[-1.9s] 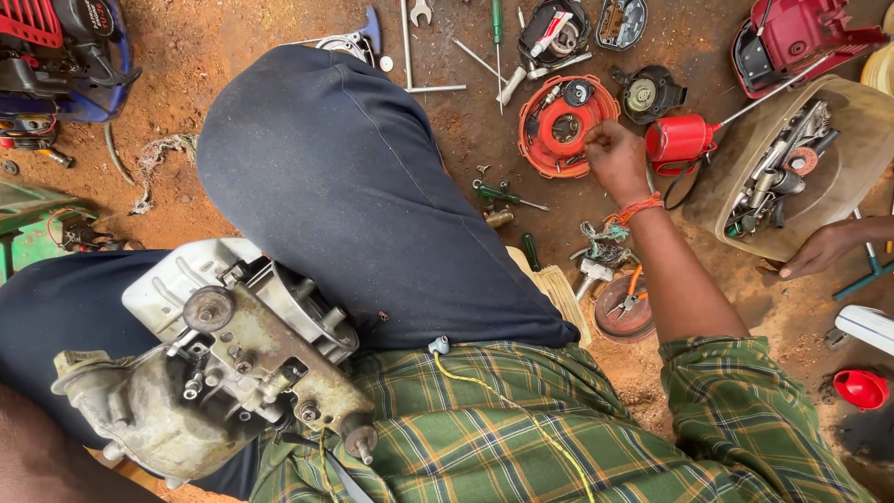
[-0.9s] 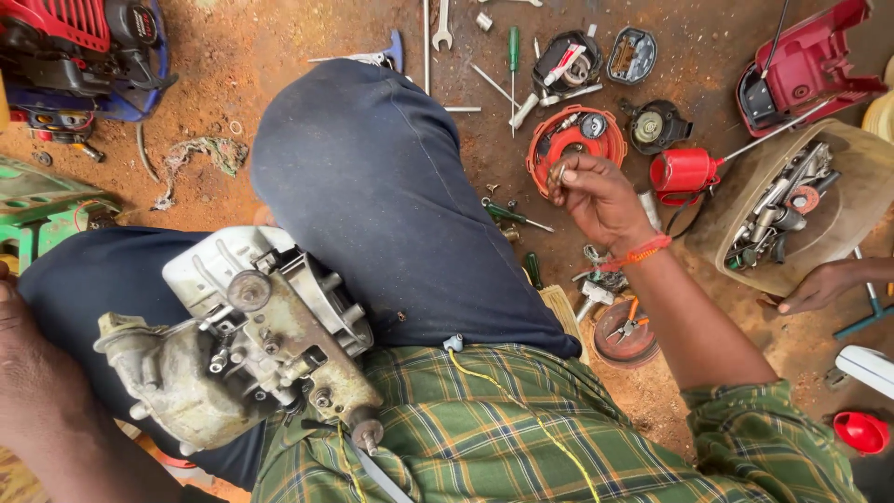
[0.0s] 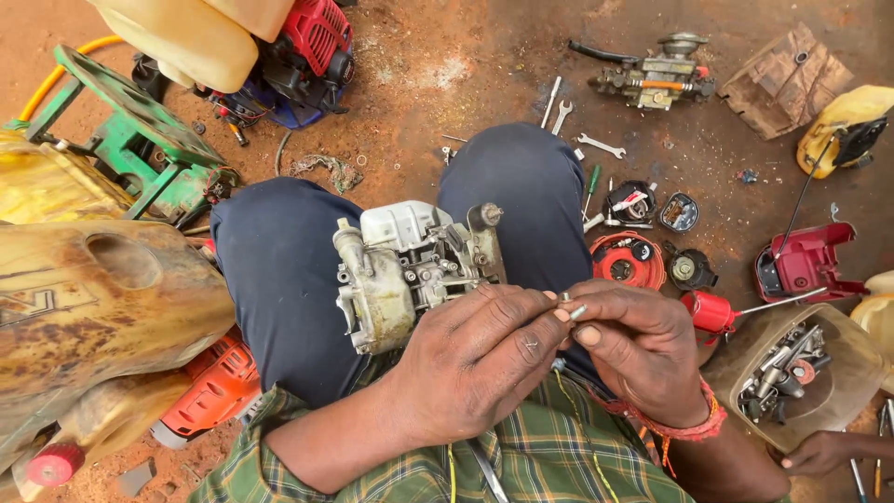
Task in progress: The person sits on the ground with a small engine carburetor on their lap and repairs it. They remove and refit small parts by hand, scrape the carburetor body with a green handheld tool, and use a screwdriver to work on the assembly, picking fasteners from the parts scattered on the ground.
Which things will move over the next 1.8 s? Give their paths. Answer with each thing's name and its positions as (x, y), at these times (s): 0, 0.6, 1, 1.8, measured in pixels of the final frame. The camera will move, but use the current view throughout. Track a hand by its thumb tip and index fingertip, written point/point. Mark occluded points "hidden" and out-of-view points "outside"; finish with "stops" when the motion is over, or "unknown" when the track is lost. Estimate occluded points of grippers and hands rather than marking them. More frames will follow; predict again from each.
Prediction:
small silver bolts: (571, 306) (565, 324) (549, 323) hidden
left hand: (558, 352)/(566, 314) (549, 364)/(547, 334) (538, 364)/(536, 337) (364, 388)/(365, 372)
right hand: (584, 334)/(574, 314) (579, 346)/(627, 315) (561, 342)/(580, 325) (350, 278)/(333, 270)

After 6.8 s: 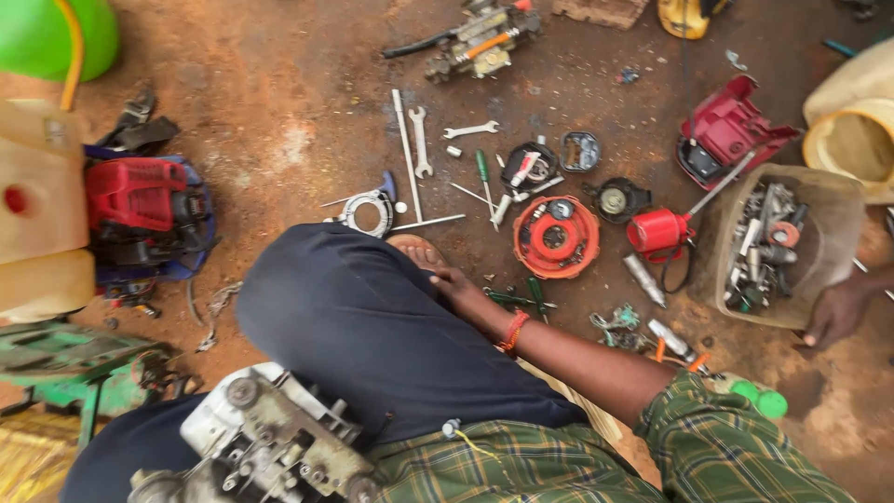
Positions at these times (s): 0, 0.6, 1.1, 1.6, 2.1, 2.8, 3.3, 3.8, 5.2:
small metal engine assembly: (258, 450) (258, 450) (258, 450) (314, 440) (346, 408) (502, 340) (445, 412) (356, 387) (355, 445)
right hand: (435, 278)/(428, 269) (545, 269)/(532, 271) (629, 374)/(642, 384) (605, 325)/(609, 326) (322, 386)/(310, 302) (617, 266)/(614, 308) (654, 273)/(613, 256) (374, 212)/(357, 211) (724, 432)/(525, 350)

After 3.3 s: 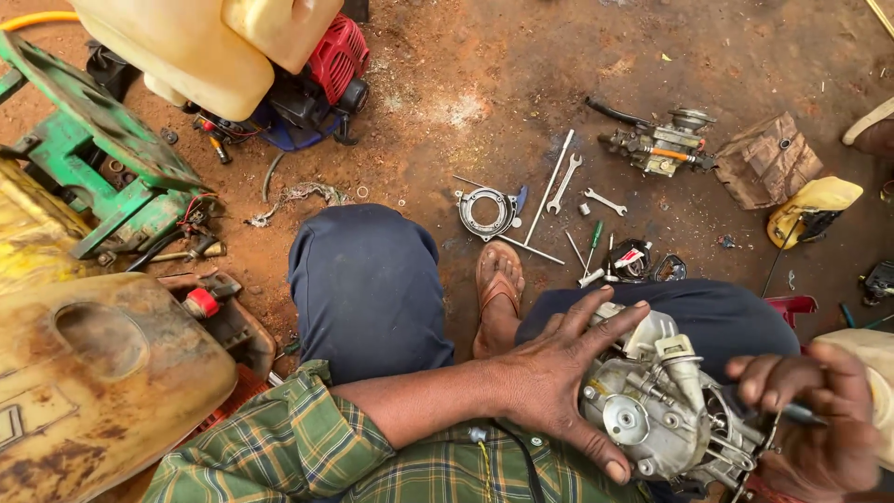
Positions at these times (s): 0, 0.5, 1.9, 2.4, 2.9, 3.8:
small metal engine assembly: (668, 412) (550, 347) (542, 391) (514, 345) (526, 357) (503, 349)
left hand: (605, 486)/(640, 309) (509, 391)/(480, 275) outside/(492, 352) (477, 394)/(474, 309) (501, 390)/(483, 345) (454, 373)/(445, 360)
right hand: (848, 395)/(821, 366) (622, 214)/(580, 200) outside (783, 456)/(726, 345) (734, 399)/(696, 314) (678, 332)/(673, 301)

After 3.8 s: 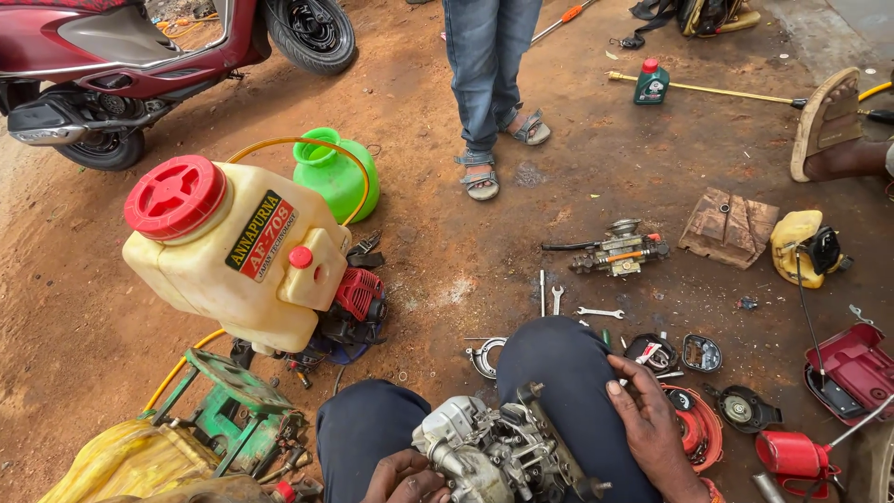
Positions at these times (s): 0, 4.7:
small metal engine assembly: (496, 454) outside
left hand: (444, 479)/(433, 468) outside
right hand: (613, 382)/(610, 360) (658, 423)/(652, 402)

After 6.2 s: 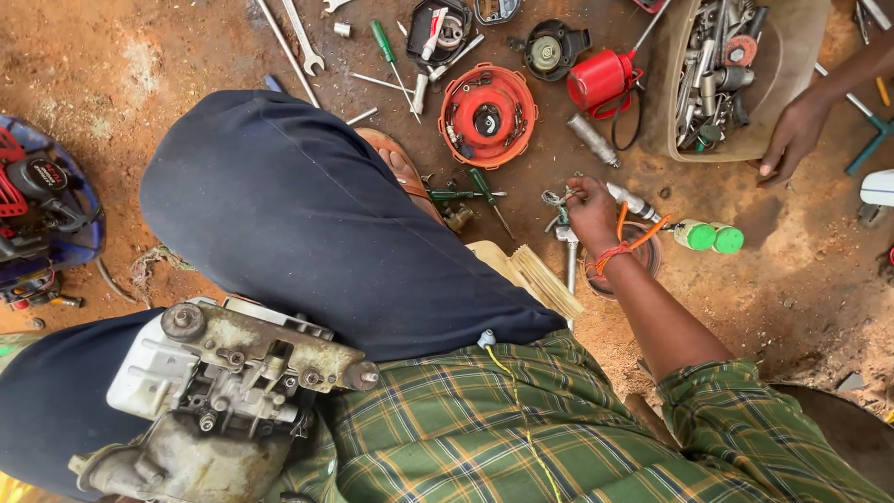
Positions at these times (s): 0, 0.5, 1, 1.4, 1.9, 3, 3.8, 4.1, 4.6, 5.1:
small metal engine assembly: hidden hidden (237, 384) (241, 393) (216, 412) (197, 471) outside outside stops
green-handled key screwdriver: hidden hidden hidden hidden hidden (281, 410) outside outside outside outside
right hand: (574, 195)/(572, 182) (569, 208)/(567, 198) (579, 153)/(579, 143) (631, 68)/(636, 52) (703, 135)/(722, 109) (320, 399)/(281, 423) outside outside outside outside

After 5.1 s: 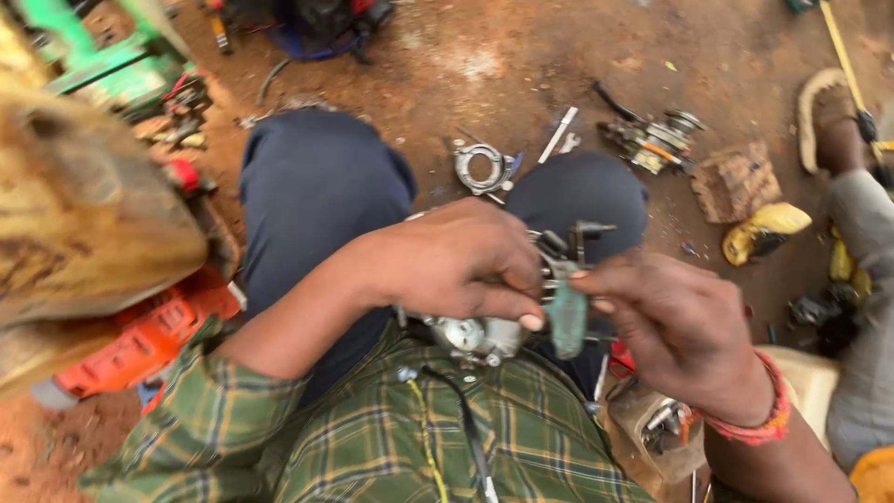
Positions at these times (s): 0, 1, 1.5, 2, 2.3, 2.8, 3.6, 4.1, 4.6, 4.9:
small metal engine assembly: (496, 307) (516, 291) (504, 290) (518, 298) (529, 307) (532, 301) (570, 298) (568, 288) (548, 300) (545, 301)
green-handled key screwdriver: (564, 313) (556, 298) (561, 330) (568, 308) (573, 324) (564, 327) (682, 321) (647, 288) (654, 296) (642, 288)
left hand: (535, 329)/(519, 306) (528, 322)/(532, 282) (517, 315)/(521, 296) (532, 312)/(533, 290) (536, 315)/(537, 293) (530, 310)/(530, 288) (588, 249)/(594, 188) (571, 239)/(595, 187) (608, 285)/(638, 260) (611, 226)/(644, 231)
right hand: (599, 299)/(595, 272) (573, 320)/(572, 272) (608, 355)/(608, 320) (590, 345)/(599, 290) (599, 348)/(614, 307) (610, 351)/(598, 302) (704, 328)/(706, 299) (677, 301)/(685, 273) (672, 313)/(695, 264) (655, 307)/(685, 258)

